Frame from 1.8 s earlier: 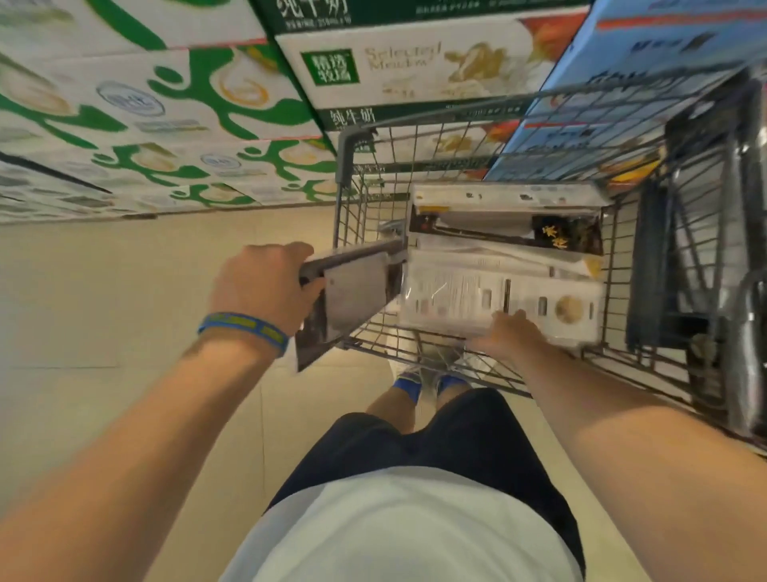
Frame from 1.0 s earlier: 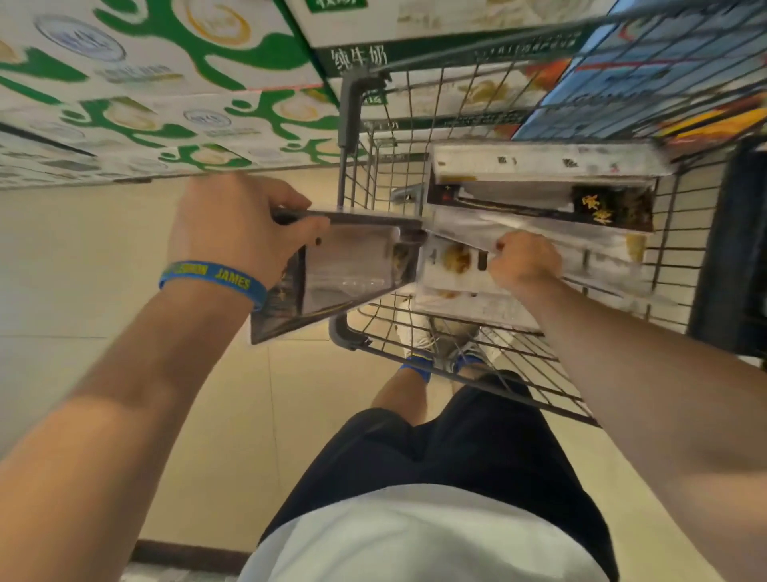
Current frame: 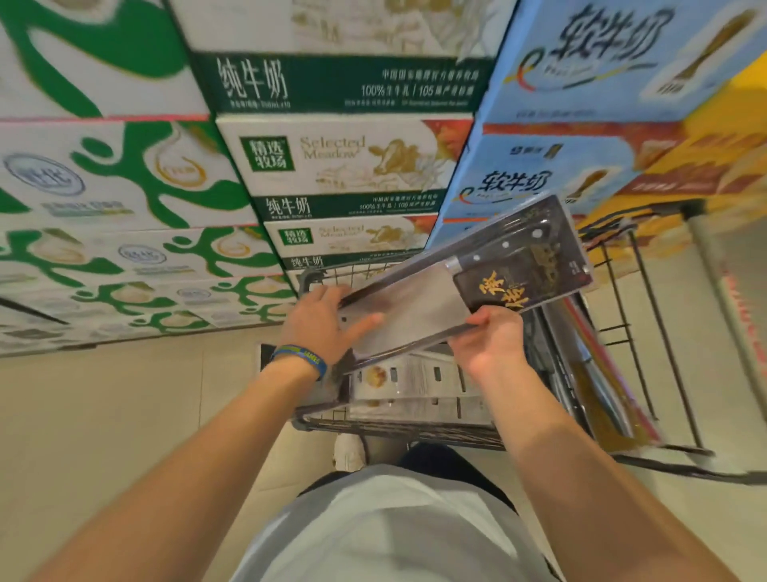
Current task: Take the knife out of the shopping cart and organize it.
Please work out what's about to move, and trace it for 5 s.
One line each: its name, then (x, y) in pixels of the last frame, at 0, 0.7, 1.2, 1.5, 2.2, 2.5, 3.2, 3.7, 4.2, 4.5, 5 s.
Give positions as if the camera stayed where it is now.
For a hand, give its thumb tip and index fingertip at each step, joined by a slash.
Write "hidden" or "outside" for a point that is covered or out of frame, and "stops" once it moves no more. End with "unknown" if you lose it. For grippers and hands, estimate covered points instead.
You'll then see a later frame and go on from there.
black packaged cleaver with gold characters: (461, 286) (352, 348) (327, 384) (285, 375) (282, 391) (295, 375) (315, 380) stops
packaged steel-handled cleaver: (413, 378) (413, 378) (413, 378) (426, 372) (419, 369) (424, 357) (435, 283) (386, 213) (481, 219) (567, 234) outside
left hand: (384, 312)/(350, 291) (388, 319)/(323, 306) (327, 351)/(317, 356) (333, 372)/(319, 347) (342, 386)/(339, 363) (338, 386)/(337, 386) (387, 316)/(362, 293) (392, 216)/(388, 220) (498, 205)/(475, 221) (595, 208)/(561, 219) (561, 325)/(549, 317)
right hand: (463, 322)/(458, 300) (403, 367)/(435, 285) (365, 413)/(366, 362) (407, 402)/(398, 369) (395, 394)/(398, 373) (412, 360)/(407, 357) (457, 310)/(472, 299) (422, 228)/(420, 220) (504, 242)/(486, 259) (594, 248)/(572, 258) outside

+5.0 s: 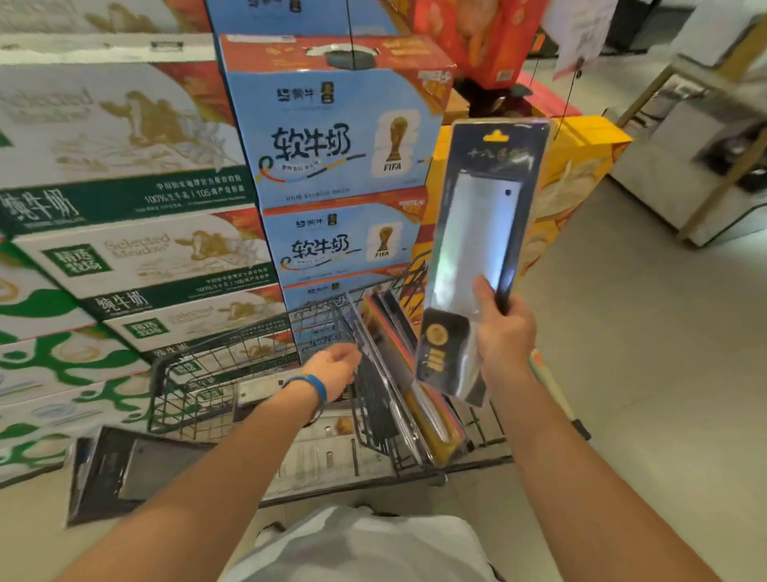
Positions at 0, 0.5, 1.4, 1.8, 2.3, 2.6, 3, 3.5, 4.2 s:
black packaged cleaver with gold characters: (150, 470) (150, 470) (150, 470) (150, 470) (150, 470) (150, 470) (159, 469) (172, 460) (190, 464)
packaged steel-handled cleaver: (477, 258) (441, 343) (421, 348) stops
packaged steel-handled cleaver: (324, 462) (324, 462) (324, 462) (324, 462) (317, 460) (318, 461) (312, 462) (274, 436) (227, 383)
left hand: (357, 354)/(357, 350) (356, 379)/(361, 374) (254, 433)/(264, 438) (243, 476)/(239, 495) (231, 473)/(217, 493) (230, 474)/(215, 493) (231, 476)/(234, 472) (209, 429)/(217, 447) (177, 368)/(173, 372)
right hand: (478, 277)/(476, 302) (459, 352)/(462, 357) (284, 427)/(285, 442) (301, 463)/(308, 466) (278, 475)/(281, 448) (284, 470)/(295, 446) (278, 466)/(296, 444) (282, 436)/(292, 433) (301, 420)/(296, 389)

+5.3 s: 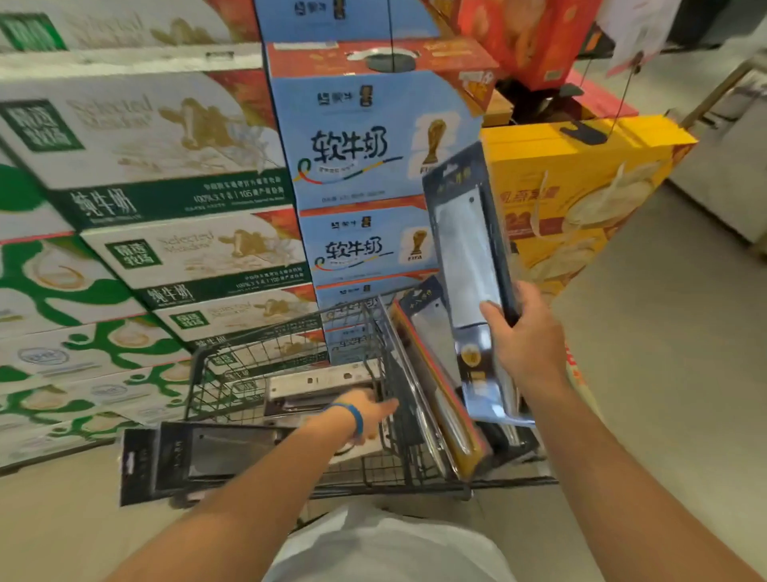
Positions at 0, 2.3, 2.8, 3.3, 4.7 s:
black packaged cleaver with gold characters: (222, 454) hidden hidden (195, 475) (215, 468)
packaged cleaver with gold seal: hidden hidden (351, 431) (325, 419) (326, 328)

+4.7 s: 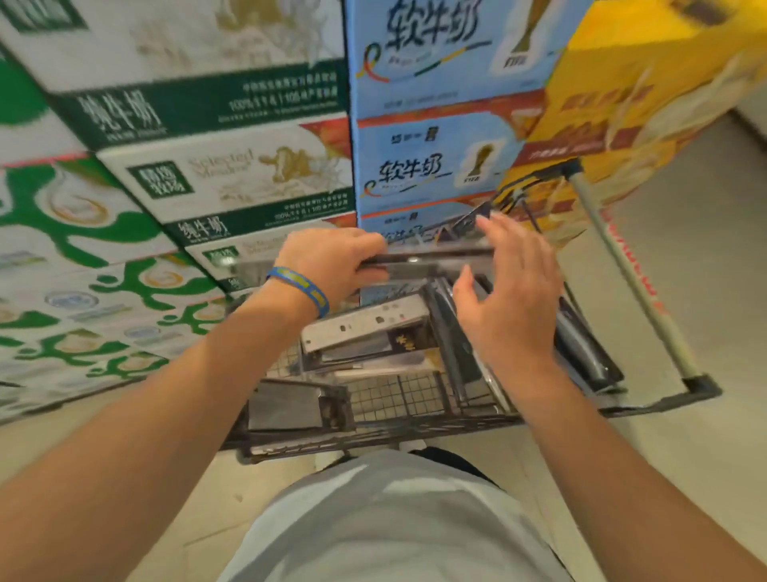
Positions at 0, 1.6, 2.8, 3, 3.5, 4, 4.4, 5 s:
packaged cleaver with gold seal: (401, 262) (495, 321) (495, 321) (495, 321) (495, 321) (495, 321) (495, 321) hidden
black packaged cleaver with dark handle: (366, 347) (366, 347) (363, 343) (359, 337) (309, 338) (309, 353) (300, 389) (286, 396)
left hand: (397, 270)/(379, 257) (369, 376)/(373, 379) (337, 417)/(331, 442) (338, 419)/(328, 441) (345, 400)/(332, 432) (254, 338)/(278, 344) (287, 382)/(283, 355) (325, 387)/(318, 378)
right hand: (459, 271)/(471, 225) (405, 366)/(402, 376) (377, 342)/(373, 349) (367, 340)/(364, 348) (360, 357)/(349, 367) (349, 361)/(352, 371) (323, 371)/(327, 365) (365, 376)/(366, 361)

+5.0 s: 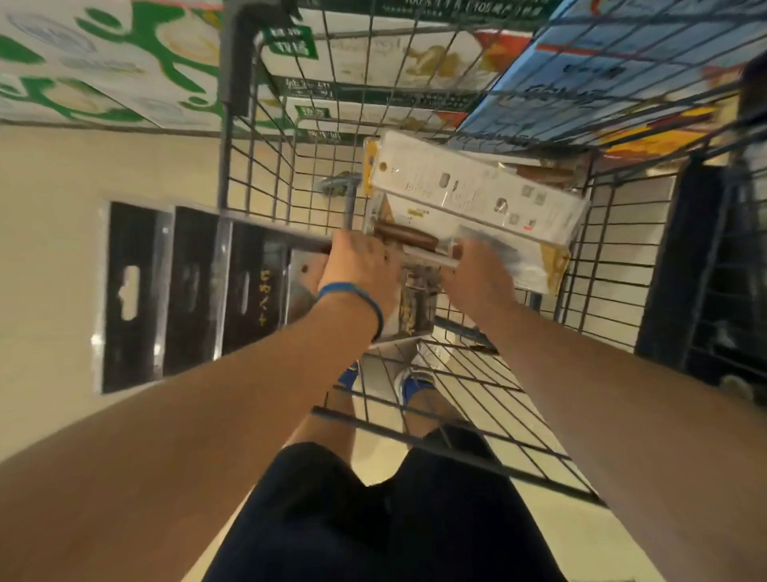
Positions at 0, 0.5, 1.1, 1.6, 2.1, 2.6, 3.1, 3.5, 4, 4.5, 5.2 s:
black packaged cleaver with dark handle: (318, 288) (276, 282) (281, 288) (319, 340) stops
white packaged wood-handled knife: hidden hidden hidden hidden (422, 239) (416, 236) (385, 226) (365, 193) (347, 180) (300, 168) (264, 152)
white packaged wood-handled knife: (461, 250) (461, 250) (459, 246) (473, 228) (445, 196) (437, 229) (427, 265) (437, 268) (460, 280) (410, 204) (370, 215)
white packaged knife with printed back: (477, 192) (477, 192) (477, 192) (477, 192) (477, 192) (477, 192) (477, 192) (477, 192) (477, 192) (493, 209) (512, 229)
left hand: (386, 281)/(374, 256) (365, 268)/(351, 243) (381, 273)/(372, 257) (390, 289)/(390, 271) (464, 261)/(421, 250) (376, 204)/(384, 220) (369, 205)/(373, 212) (356, 173)/(350, 192) (333, 153)/(329, 166) (283, 152)/(340, 169) (345, 170)/(330, 198)
right hand: (445, 271)/(453, 247) (471, 263)/(488, 211) (475, 279)/(491, 231) (474, 264)/(485, 221) (449, 225)/(464, 184) (448, 258)/(454, 228) (474, 277)/(527, 237) (457, 301)/(491, 249) (505, 288)/(506, 289) (487, 227)/(480, 218) (464, 229)/(466, 201)

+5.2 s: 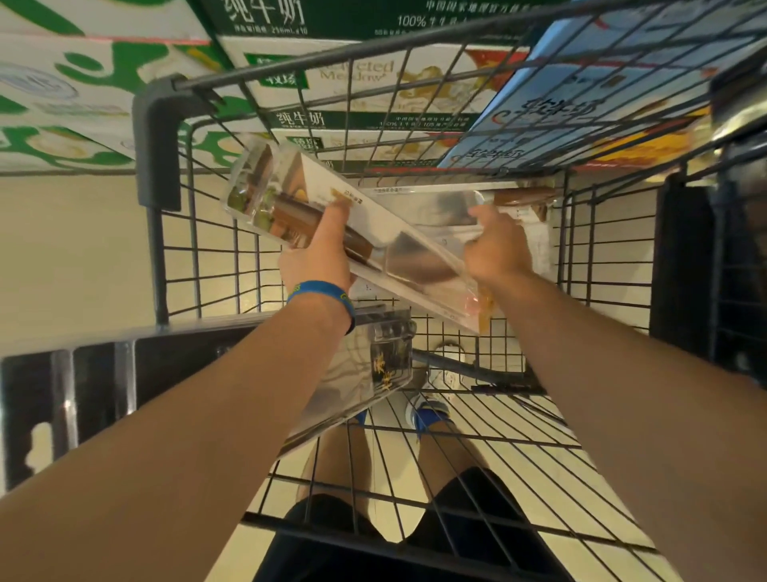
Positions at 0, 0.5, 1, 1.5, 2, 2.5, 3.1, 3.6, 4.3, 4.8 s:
white packaged wood-handled knife: (258, 186) (256, 182) (261, 188) (255, 195) (251, 198) (267, 184) (247, 196) (241, 191) (246, 186) hidden
white packaged wood-handled knife: (378, 246) (378, 251) (363, 265) (363, 257) (366, 260) (366, 268) (358, 273) (342, 262) (322, 245) hidden
white packaged knife with printed back: (521, 246) (487, 274) (507, 323) (440, 266) (508, 340) (545, 359) (572, 303) hidden hidden hidden
left hand: (345, 199)/(330, 229) (344, 201)/(324, 231) (334, 210)/(321, 242) (335, 215)/(321, 246) (334, 220)/(313, 246) (364, 236)/(347, 245) (348, 236)/(321, 246) (345, 234)/(325, 238) (346, 238)/(332, 241) unknown
right hand: (471, 249)/(471, 221) (484, 276)/(499, 259) (518, 331)/(516, 293) (435, 305)/(441, 307) (488, 343)/(494, 346) (523, 335)/(537, 356) (529, 334)/(521, 350) (528, 288)/(516, 293) (449, 315)/(426, 305) (439, 336)/(388, 307)

